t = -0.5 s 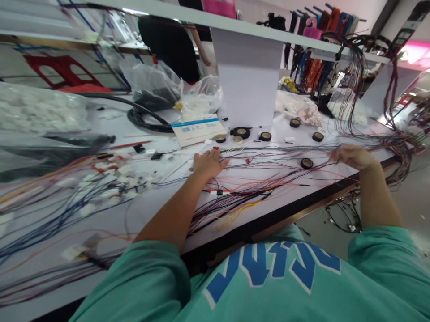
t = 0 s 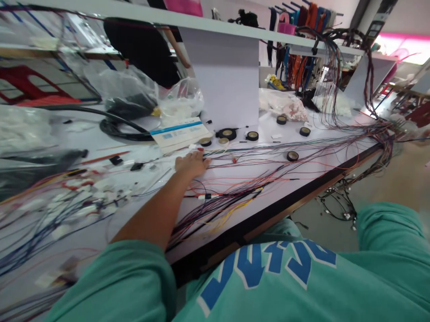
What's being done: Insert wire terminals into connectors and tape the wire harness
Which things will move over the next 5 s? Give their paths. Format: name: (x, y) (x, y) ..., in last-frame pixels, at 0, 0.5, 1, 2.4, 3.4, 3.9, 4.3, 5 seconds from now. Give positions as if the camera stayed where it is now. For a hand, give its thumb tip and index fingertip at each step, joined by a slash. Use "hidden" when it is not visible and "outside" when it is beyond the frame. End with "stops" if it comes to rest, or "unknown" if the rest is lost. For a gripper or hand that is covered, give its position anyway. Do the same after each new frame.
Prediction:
blue wire with white label: (302, 150) (282, 154) (288, 184) (208, 163) (208, 168) (207, 174) (229, 165) (232, 162)
right hand: outside (327, 154)/(326, 157) (293, 205)/(284, 208) (299, 156)/(300, 155) (296, 155)/(297, 155) (293, 167)/(292, 164) (304, 155)/(306, 152) (308, 148)/(313, 147)

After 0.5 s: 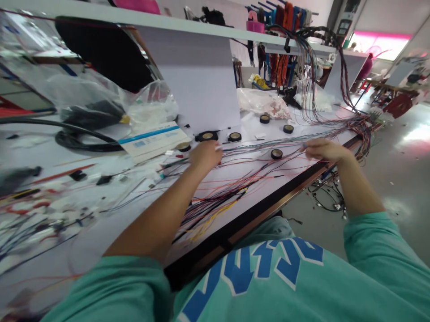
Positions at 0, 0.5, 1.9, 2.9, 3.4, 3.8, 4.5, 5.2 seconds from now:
blue wire with white label: (263, 152) (271, 181) (181, 168) (182, 173) (180, 180) (206, 168) (209, 165) (221, 166)
right hand: (306, 148)/(306, 151) (276, 201)/(269, 205) (279, 153)/(282, 152) (276, 151)/(278, 152) (273, 164)/(273, 161) (283, 151)/(286, 148) (287, 143)/(293, 142) (287, 149)/(289, 146)

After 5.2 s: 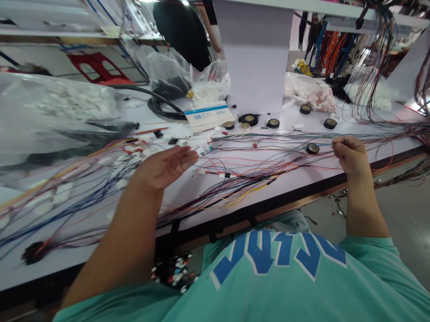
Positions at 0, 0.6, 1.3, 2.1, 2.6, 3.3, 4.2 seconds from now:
blue wire with white label: (262, 150) (295, 153) (285, 155) (284, 158) (288, 154) stops
left hand: (177, 146)/(187, 146) (294, 159)/(293, 157) (280, 163)/(280, 165) (298, 157)/(299, 165) (297, 154)/(296, 153) (308, 152)/(306, 144) (306, 138)/(305, 134)
right hand: (332, 146)/(334, 144) (339, 150)/(340, 148) (339, 150)/(340, 148) (323, 153)/(324, 153) (338, 143)/(332, 146) (317, 149)/(313, 152) (319, 155)/(319, 157)

